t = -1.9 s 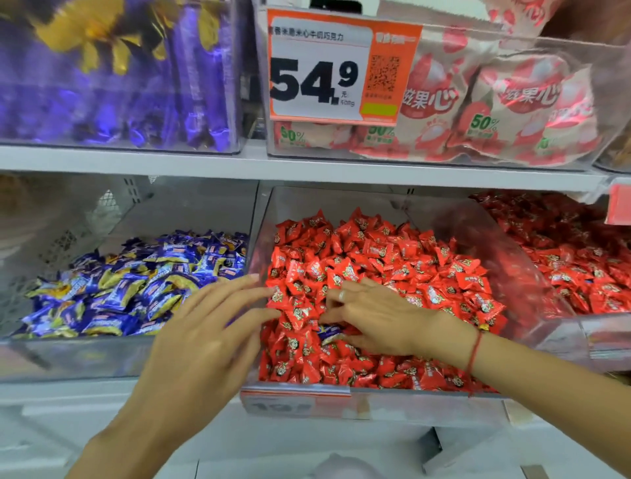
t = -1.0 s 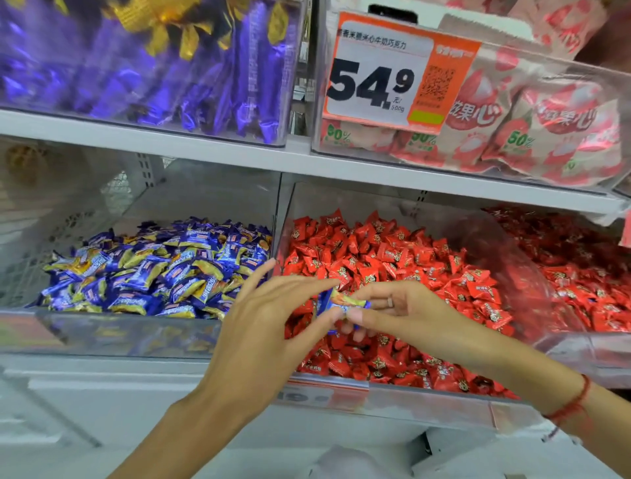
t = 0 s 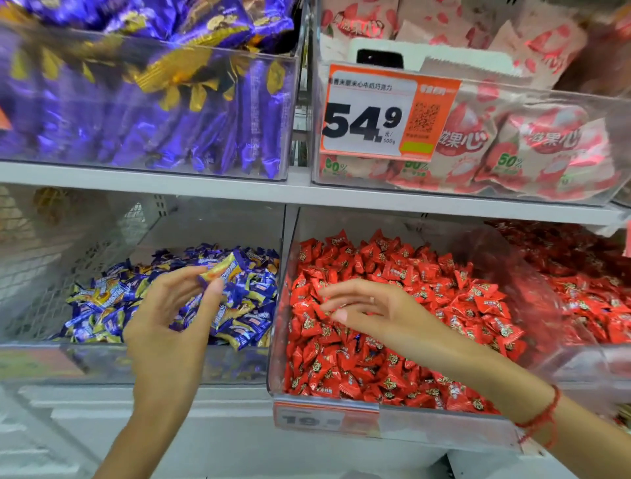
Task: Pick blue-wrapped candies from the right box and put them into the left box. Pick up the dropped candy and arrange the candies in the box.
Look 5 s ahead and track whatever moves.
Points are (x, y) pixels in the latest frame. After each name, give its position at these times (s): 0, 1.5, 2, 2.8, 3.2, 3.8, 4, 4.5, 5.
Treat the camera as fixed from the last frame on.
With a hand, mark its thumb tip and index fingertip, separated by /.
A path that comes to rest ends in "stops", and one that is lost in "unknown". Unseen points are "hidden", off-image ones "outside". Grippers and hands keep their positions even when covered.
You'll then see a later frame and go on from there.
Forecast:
red-wrapped candy: hidden hidden hidden outside outside outside (511, 461) hidden hidden
left hand: (221, 281)/(209, 266) (319, 320)/(309, 287) (317, 331)/(314, 297) outside outside outside/(416, 473) (434, 444)/(428, 440) (320, 312)/(323, 300) (323, 309)/(318, 315)
right hand: (334, 312)/(316, 293) (411, 327)/(394, 311) (374, 320)/(359, 291) outside outside outside (494, 465)/(485, 428) (391, 305)/(380, 292) (358, 321)/(340, 304)

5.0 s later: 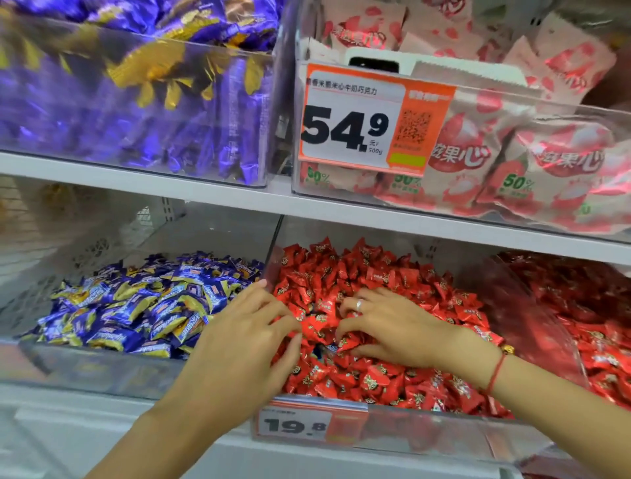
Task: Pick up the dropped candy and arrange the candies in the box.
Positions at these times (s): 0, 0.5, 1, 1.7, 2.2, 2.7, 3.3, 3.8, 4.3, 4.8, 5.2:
blue-wrapped candy: (328, 350) (328, 350) (356, 346) (363, 372) (336, 324) (200, 279) hidden hidden hidden hidden hidden
blue-wrapped candy: hidden hidden hidden hidden (360, 372) (360, 372) (363, 349) (358, 342) (280, 297) hidden hidden
left hand: (300, 332)/(296, 339) (303, 330)/(290, 343) (305, 335)/(305, 336) (362, 342)/(361, 328) (327, 303)/(341, 273) (217, 280)/(221, 250) (295, 339)/(302, 312) (332, 338)/(332, 303) (279, 307)/(287, 273) (268, 340)/(279, 286) (263, 351)/(280, 293)
right hand: (345, 350)/(328, 329) (342, 328)/(353, 328) (349, 346)/(357, 340) (350, 360)/(345, 323) (359, 297)/(349, 283) (330, 297)/(317, 281) (358, 353)/(357, 338) (358, 340)/(355, 328) (333, 301)/(321, 286) (340, 329)/(324, 323) (308, 311)/(304, 299)

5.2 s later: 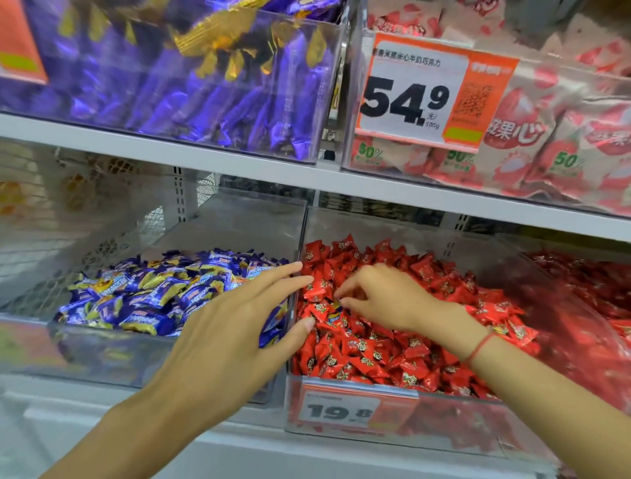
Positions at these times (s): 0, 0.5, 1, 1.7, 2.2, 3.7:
blue-wrapped candy: (335, 314) (360, 323) (421, 297) (454, 289) (434, 287) hidden
left hand: (315, 328)/(323, 275) (317, 330)/(327, 274) (376, 311)/(374, 279) (401, 297)/(377, 241) (368, 293)/(375, 254) (329, 293)/(309, 244)
right hand: (336, 304)/(330, 293) (355, 331)/(346, 320) (382, 300)/(380, 281) (407, 278)/(385, 276) (387, 280)/(351, 281) (431, 314)/(461, 281)

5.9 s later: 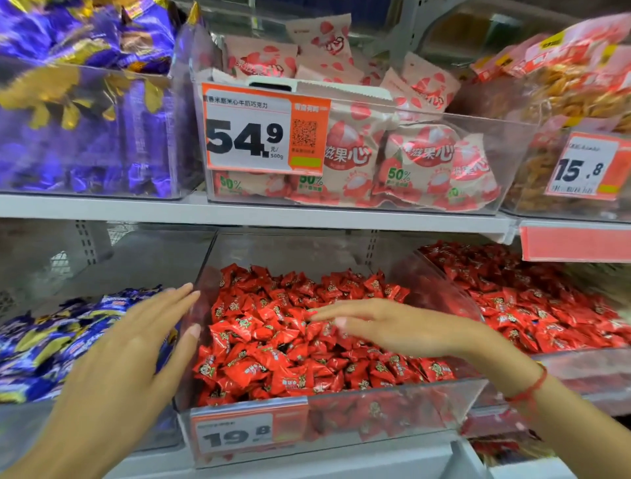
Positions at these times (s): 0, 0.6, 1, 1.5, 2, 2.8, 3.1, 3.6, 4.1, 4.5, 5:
blue-wrapped candy: hidden hidden hidden (406, 317) (377, 307) (329, 292) (304, 283) (298, 282) (300, 280) (292, 289) (305, 314)
blue-wrapped candy: hidden hidden hidden hidden hidden hidden hidden hidden (327, 276) (307, 300) (317, 332)
left hand: (196, 327)/(203, 290) (399, 316)/(406, 279) (382, 334)/(376, 311) (357, 352)/(342, 338) (321, 329)/(324, 325) (331, 304)/(342, 287) (311, 293)/(311, 277) (309, 283)/(315, 280) (325, 283)/(319, 285) (310, 285)/(304, 299) (325, 311)/(308, 330)
right hand: (333, 322)/(306, 316) (466, 320)/(451, 281) (465, 323)/(449, 281) (439, 309)/(426, 290) (369, 305)/(363, 296) (352, 279)/(347, 272) (342, 311)/(341, 300) (348, 316)/(347, 309) (329, 296)/(327, 285) (375, 300)/(361, 296) (380, 337)/(365, 328)

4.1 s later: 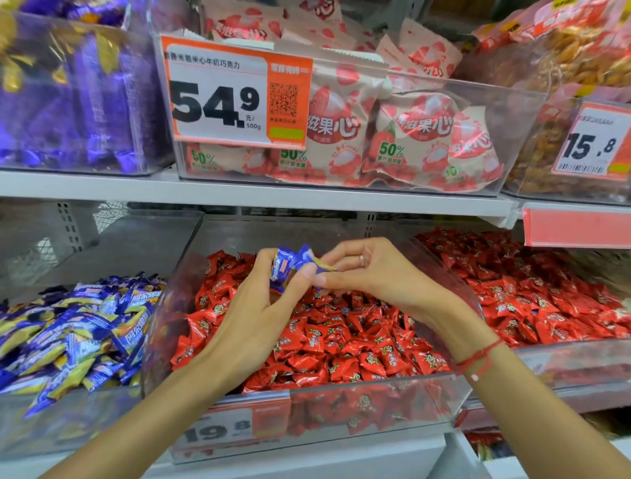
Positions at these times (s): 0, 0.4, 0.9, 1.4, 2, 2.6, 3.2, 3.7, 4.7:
blue-wrapped candy: (286, 267) (277, 276) (292, 303) (284, 291) (283, 285) (282, 283) (284, 280) (290, 278) hidden
blue-wrapped candy: (314, 262) (292, 287) (303, 321) (297, 308) (293, 300) (291, 295) (290, 290) (295, 289) hidden
blue-wrapped candy: hidden (347, 313) (347, 313) (332, 310) (311, 306) (296, 297) (295, 293) (301, 294) hidden
left hand: (310, 269)/(305, 271) (294, 271)/(289, 287) (311, 299)/(294, 319) (304, 287)/(294, 301) (306, 280)/(299, 290) (299, 286)/(300, 271) (298, 283)/(301, 271) (313, 288)/(304, 246) (117, 313)/(118, 261)
right hand: (315, 283)/(314, 271) (367, 288)/(352, 284) (372, 327)/(356, 318) (354, 311)/(352, 309) (321, 298)/(318, 289) (377, 278)/(372, 272) (359, 308)/(356, 301) (318, 274)/(312, 276) (298, 336)/(288, 328)

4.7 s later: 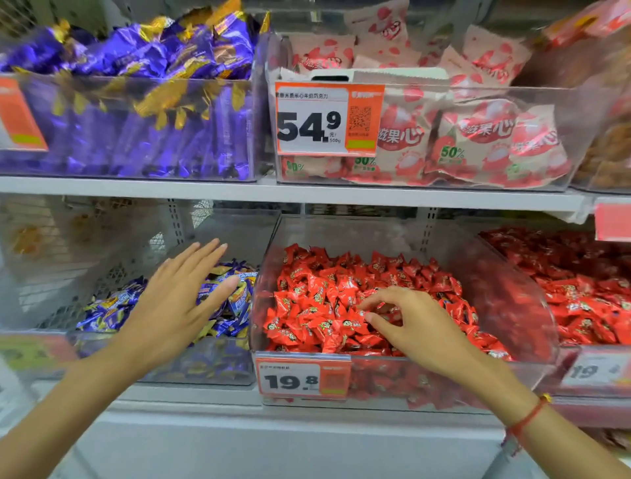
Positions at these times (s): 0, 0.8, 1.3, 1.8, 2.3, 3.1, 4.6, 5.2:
blue-wrapped candy: hidden hidden hidden (478, 299) (478, 299) (414, 251) (398, 257) (383, 256)
blue-wrapped candy: hidden hidden hidden hidden (467, 321) (467, 321) hidden (416, 273)
left hand: (236, 282)/(228, 247) (368, 292)/(372, 284) (356, 252)/(367, 252) (453, 318)/(461, 306) (446, 298)/(443, 293) (411, 258)/(410, 246) (396, 249)/(404, 247) (379, 247)/(388, 250)
right hand: (363, 315)/(355, 308) (407, 284)/(419, 283) (385, 319)/(362, 289) (516, 276)/(488, 273) (518, 281)/(486, 280) (480, 284)/(465, 275) (457, 303)/(451, 292) (424, 274)/(422, 262)

